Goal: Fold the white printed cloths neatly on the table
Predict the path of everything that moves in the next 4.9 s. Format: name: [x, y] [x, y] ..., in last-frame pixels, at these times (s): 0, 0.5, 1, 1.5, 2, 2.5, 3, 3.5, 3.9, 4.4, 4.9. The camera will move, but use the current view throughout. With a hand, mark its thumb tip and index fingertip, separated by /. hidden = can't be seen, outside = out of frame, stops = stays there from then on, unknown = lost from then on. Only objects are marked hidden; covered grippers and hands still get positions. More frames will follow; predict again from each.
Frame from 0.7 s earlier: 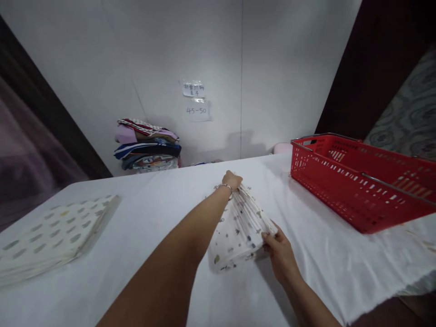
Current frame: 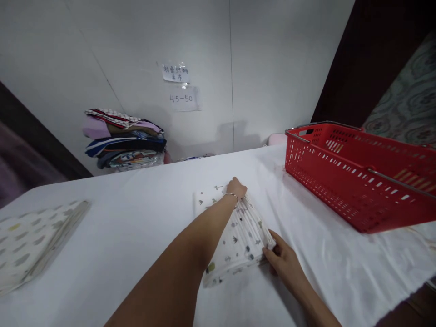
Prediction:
white cloth with small printed figures: [235, 236] [234, 230] [231, 229] [174, 243] [172, 242] [171, 240] [169, 243] [161, 259] stops
left hand: [244, 190]/[238, 182] [216, 187]/[214, 182] [211, 214]/[203, 208] [161, 217]/[156, 206] [165, 264]/[166, 242] [172, 323]/[182, 275] [176, 316]/[180, 277] [169, 315]/[173, 301] [169, 308]/[176, 301] [167, 311]/[175, 305] [171, 311]/[175, 306]
right hand: [265, 248]/[267, 231] [273, 240]/[276, 225] [261, 236]/[263, 223] [174, 293]/[197, 243] [213, 201]/[212, 195] [216, 205]/[215, 201] [216, 206]/[218, 202] [189, 286]/[194, 283] [175, 313]/[182, 314] [174, 320]/[179, 313] [175, 323]/[176, 311]

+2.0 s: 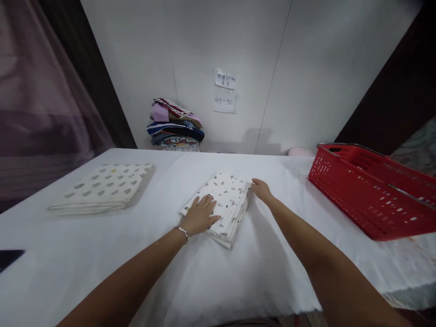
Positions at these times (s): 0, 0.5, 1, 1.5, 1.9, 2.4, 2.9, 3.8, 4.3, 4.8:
left hand: [218, 217]/[217, 204] [229, 249]/[233, 224] [231, 246]/[232, 226] [231, 241]/[231, 236] [230, 238]/[231, 238] [228, 240]/[231, 240] [229, 241]/[230, 240] [232, 246]/[230, 243] [229, 240]/[228, 245] [229, 239]/[229, 243]
right hand: [253, 185]/[250, 181] [251, 189]/[249, 187] [255, 188]/[254, 187] [243, 229]/[243, 230] [236, 241]/[237, 245] [235, 244]/[235, 244] [236, 246]/[232, 242] [236, 241]/[236, 240] [238, 244]/[237, 245] [237, 247]/[234, 246]

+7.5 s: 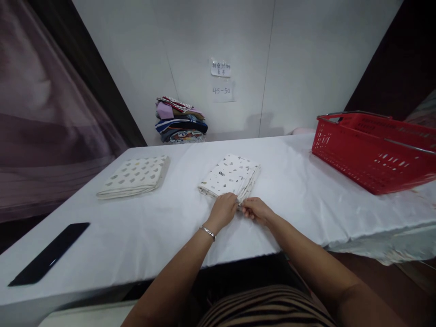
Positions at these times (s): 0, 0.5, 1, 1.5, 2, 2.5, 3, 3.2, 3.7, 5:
left hand: [235, 204]/[238, 203] [236, 205]/[236, 204] [235, 205]/[236, 204] [234, 205]/[237, 204] [234, 205]/[237, 205] [237, 207]/[239, 205] [234, 207]/[239, 202] [207, 195]/[206, 189] [205, 192]/[198, 184] [204, 189]/[204, 181]
right hand: [241, 204]/[243, 207] [242, 207]/[242, 209] [251, 182]/[250, 184] [257, 165]/[257, 168] [255, 162]/[259, 166] [248, 164]/[250, 158] [227, 190]/[229, 180] [227, 188]/[230, 179] [222, 212]/[221, 191] [232, 196]/[225, 187]

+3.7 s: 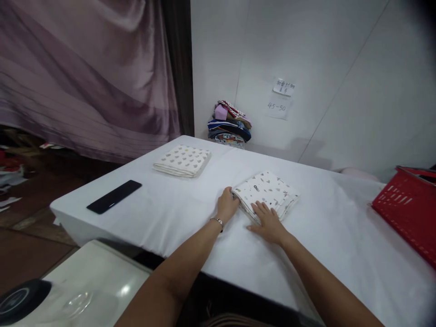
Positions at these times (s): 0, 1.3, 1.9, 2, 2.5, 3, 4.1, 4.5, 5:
right hand: [248, 227]/[252, 205] [263, 215]/[257, 203] [261, 216]/[255, 205] [261, 216]/[255, 204] [262, 214]/[255, 204] [261, 216]/[255, 205] [261, 217]/[254, 206] [254, 223]/[252, 207] [256, 223]/[247, 209]

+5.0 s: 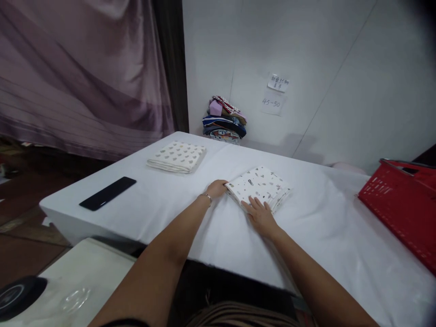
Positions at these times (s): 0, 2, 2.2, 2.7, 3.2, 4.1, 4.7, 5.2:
white cloth with small printed figures: [260, 192] [257, 191] [260, 195] [262, 198] [264, 204] stops
left hand: [227, 188]/[230, 185] [251, 199]/[253, 193] [245, 195]/[248, 190] [251, 213]/[252, 203] [256, 212]/[255, 201] [257, 217]/[257, 206] [255, 219]/[255, 217] [260, 218]/[259, 220]

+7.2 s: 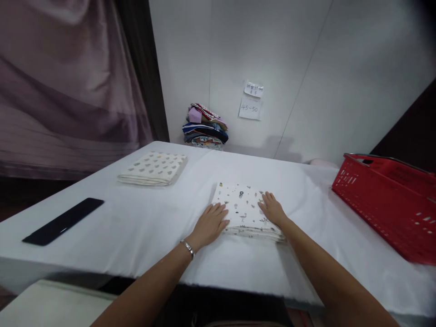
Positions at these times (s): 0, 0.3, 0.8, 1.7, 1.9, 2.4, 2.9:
white cloth with small printed figures: [245, 209] [245, 209] [246, 211] [244, 210] [244, 210] [234, 200] [232, 200]
left hand: [227, 221]/[229, 213] [233, 212]/[231, 207] [234, 200]/[230, 190] [221, 201]/[213, 200] [222, 196]/[215, 191] [208, 189]/[204, 182] [249, 233]/[257, 226]
right hand: [260, 202]/[261, 194] [260, 204]/[261, 196] [256, 199]/[258, 191] [272, 214]/[275, 205] [270, 217]/[273, 207] [259, 216]/[263, 206] [264, 231]/[267, 217]

